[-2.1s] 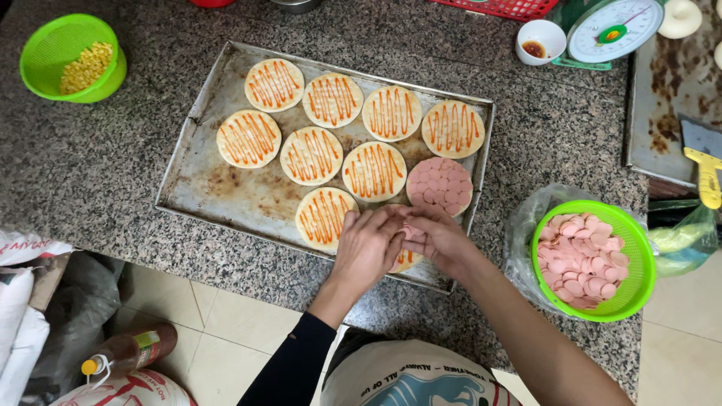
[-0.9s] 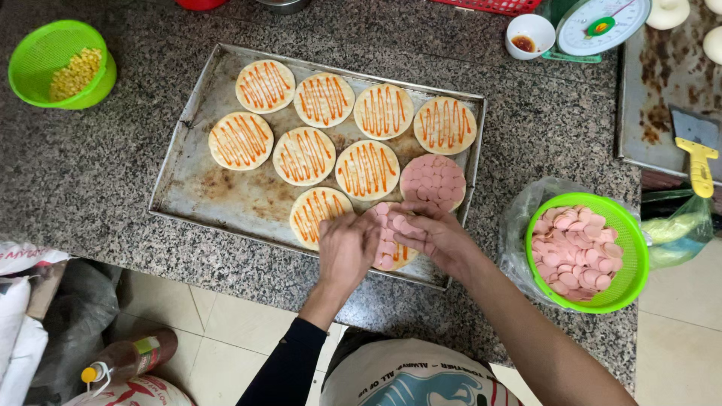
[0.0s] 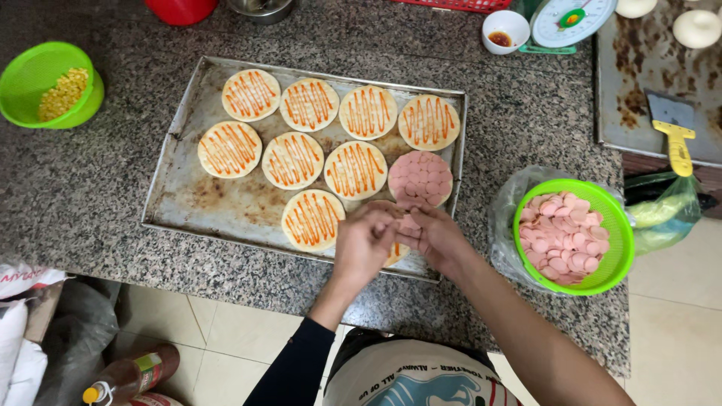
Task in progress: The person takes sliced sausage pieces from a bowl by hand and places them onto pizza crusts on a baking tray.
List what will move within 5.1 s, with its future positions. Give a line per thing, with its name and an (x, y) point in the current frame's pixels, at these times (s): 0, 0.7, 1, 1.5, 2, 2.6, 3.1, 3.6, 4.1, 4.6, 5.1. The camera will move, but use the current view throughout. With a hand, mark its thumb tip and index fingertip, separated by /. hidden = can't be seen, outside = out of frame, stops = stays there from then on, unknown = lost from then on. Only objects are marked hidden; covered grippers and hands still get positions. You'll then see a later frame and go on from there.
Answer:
handful of sausage slices: (408, 224) (422, 230) (430, 225) (431, 226) (431, 232) (429, 232) (441, 229) (442, 227) (441, 224) (424, 223) (443, 225)
left hand: (393, 226)/(395, 224) (384, 212)/(381, 209) (397, 209)/(392, 212) (395, 205)/(387, 205) (421, 222)/(420, 216) (410, 232)/(420, 218) (387, 209)/(389, 206) (404, 214)/(400, 213) (403, 211)/(396, 211) (415, 220)/(409, 218) (394, 224)/(395, 227)
right hand: (411, 210)/(401, 203) (426, 228)/(417, 218) (434, 221)/(427, 211) (435, 209)/(423, 215) (434, 203)/(419, 218) (423, 226)/(421, 232) (437, 211)/(427, 216) (437, 211)/(431, 214) (441, 209)/(429, 217) (430, 220)/(420, 216) (443, 219)/(430, 214)

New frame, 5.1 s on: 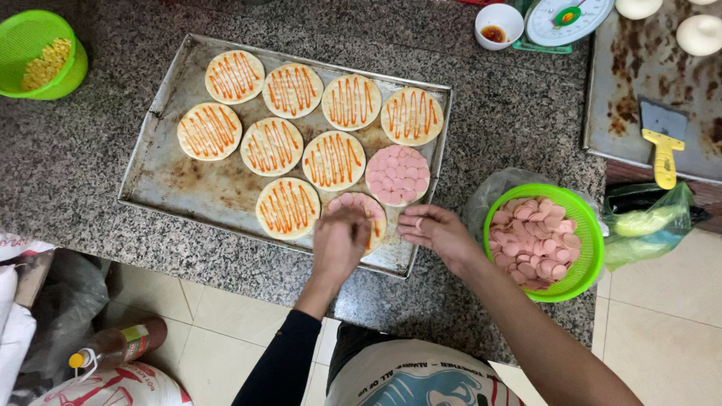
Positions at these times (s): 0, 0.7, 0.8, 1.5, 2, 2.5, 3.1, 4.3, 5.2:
handful of sausage slices: hidden hidden hidden hidden hidden hidden hidden (587, 229) (464, 234)
left hand: (365, 221)/(367, 224) (378, 223)/(371, 218) (377, 221)/(371, 214) (354, 223)/(353, 223) (371, 234)/(363, 232) (381, 224)/(372, 221) (494, 238)/(487, 231) (545, 263)/(547, 251) (456, 226)/(451, 226)
right hand: (417, 219)/(405, 212) (412, 217)/(404, 219) (412, 218)/(403, 217) (406, 219)/(397, 219) (412, 217)/(402, 218) (441, 212)/(428, 215) (533, 252)/(553, 235) (593, 223)/(581, 216) (466, 225)/(454, 227)

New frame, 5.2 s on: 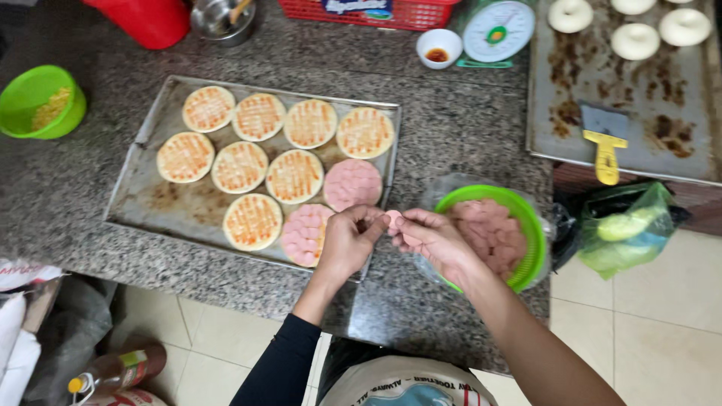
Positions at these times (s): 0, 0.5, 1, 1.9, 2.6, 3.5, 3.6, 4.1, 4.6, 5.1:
handful of sausage slices: (400, 229) (360, 231) (357, 241) (333, 240) (353, 227) (340, 229) (348, 228) (348, 231) (335, 232) (353, 234)
left hand: (387, 220)/(384, 221) (291, 225)/(284, 230) (304, 244)/(299, 243) (312, 227)/(311, 227) (313, 214)/(308, 215) (308, 216)/(306, 215) (299, 211)/(295, 213) (312, 221)/(307, 213) (315, 220)/(315, 219) (301, 227)/(301, 230)
right hand: (400, 220)/(392, 224) (353, 217)/(349, 217) (350, 227)/(350, 228) (329, 230)/(326, 227) (351, 222)/(349, 215) (340, 226)/(334, 217) (347, 223)/(343, 215) (345, 220)/(344, 223) (338, 231)/(332, 224) (350, 226)/(348, 225)

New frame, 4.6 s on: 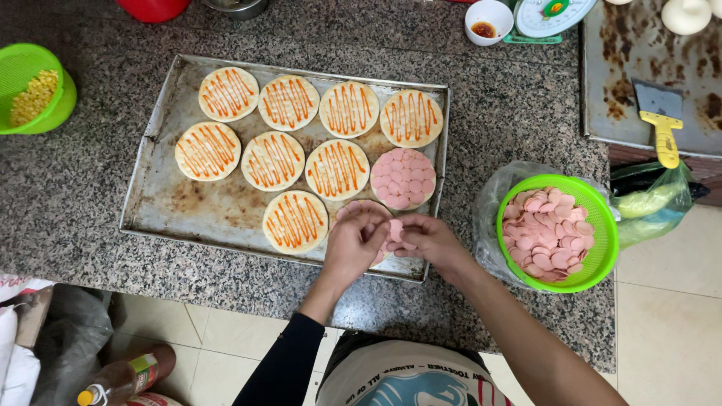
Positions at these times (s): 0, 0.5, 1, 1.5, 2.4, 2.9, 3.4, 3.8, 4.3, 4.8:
handful of sausage slices: (397, 235) (416, 235) (410, 240) (420, 223) (390, 223) (370, 167) (370, 160) (373, 152) (351, 161) hidden
pink sausage slice: hidden hidden hidden hidden (382, 217) (318, 155) (326, 151) (333, 148) (340, 144) (340, 144)
left hand: (386, 226)/(383, 224) (367, 233)/(367, 237) (370, 236)/(365, 234) (341, 218)/(336, 227) (382, 230)/(378, 225) (313, 152)/(308, 155) (336, 140)/(335, 143) (338, 135)/(327, 140) (341, 143)/(335, 142) (336, 150)/(333, 152)
right hand: (402, 233)/(392, 225) (412, 227)/(408, 225) (406, 231)/(399, 226) (420, 214)/(415, 210) (388, 226)/(382, 225) (376, 169)/(375, 151) (379, 151)/(369, 148) (373, 145)/(369, 152) (354, 156)/(348, 159) (376, 147)/(367, 161)

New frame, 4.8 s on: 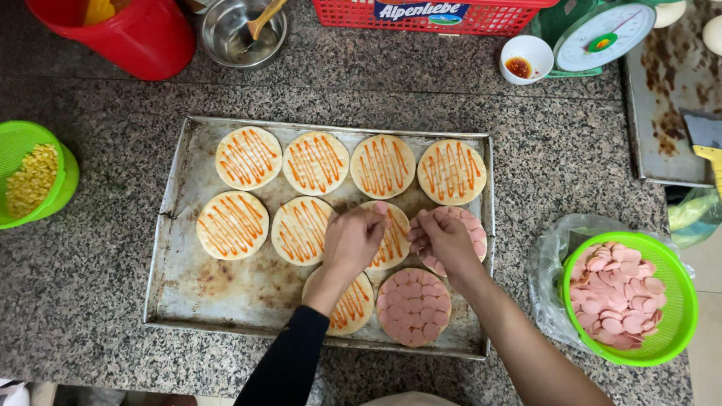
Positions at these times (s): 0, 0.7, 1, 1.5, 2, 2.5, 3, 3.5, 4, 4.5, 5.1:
handful of sausage slices: hidden hidden hidden hidden hidden (639, 252) (576, 267) (443, 275) (410, 260) (428, 242) (423, 244)
left hand: (383, 223)/(379, 225) (379, 220)/(370, 226) (386, 212)/(373, 222) (492, 263)/(483, 259) (571, 297)/(562, 288) (591, 303)/(577, 296) (587, 309)/(583, 294) (452, 294)/(448, 283) (406, 274)/(402, 267) (371, 241)/(374, 239) (378, 235)/(370, 239)
right hand: (422, 212)/(413, 226) (424, 217)/(414, 230) (462, 213)/(448, 223) (618, 268)/(618, 258) (612, 279)/(604, 260) (636, 256)/(626, 253) (598, 256)/(558, 247) (453, 262)/(432, 248) (414, 246)/(398, 240) (430, 231)/(415, 224) (426, 231)/(414, 233)

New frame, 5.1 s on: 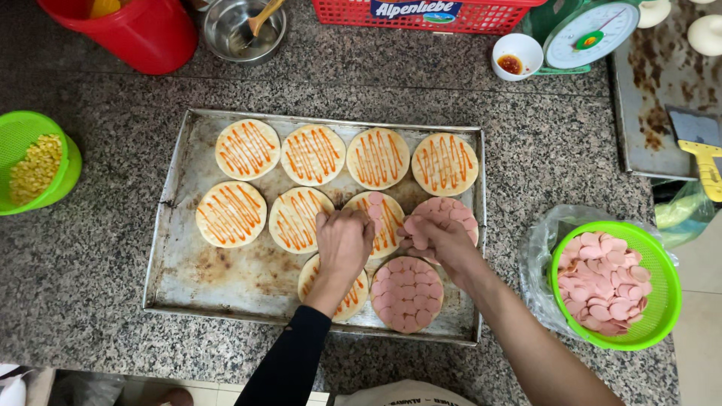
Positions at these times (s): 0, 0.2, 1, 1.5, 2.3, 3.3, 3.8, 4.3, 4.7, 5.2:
handful of sausage slices: (416, 232) (410, 233) (404, 232) (416, 230) (404, 245) (417, 237) (400, 237) (410, 210) (412, 206) (404, 205)
pink sausage slice: hidden hidden hidden hidden (392, 238) (377, 250) stops
left hand: (371, 222)/(364, 225) (378, 225)/(374, 218) (373, 228)/(376, 229) (374, 236)/(371, 239) (386, 237)/(386, 227) (375, 247)/(369, 249) (383, 227)/(380, 213) (354, 195)/(350, 206) (362, 189)/(356, 196) (363, 187)/(355, 194)
right hand: (419, 220)/(407, 222) (417, 219)/(402, 222) (411, 220)/(398, 221) (419, 225)/(412, 216) (405, 230)/(395, 235) (421, 222)/(409, 225) (400, 218)/(390, 223) (408, 202)/(400, 194) (409, 197)/(404, 191) (403, 193)/(395, 199)

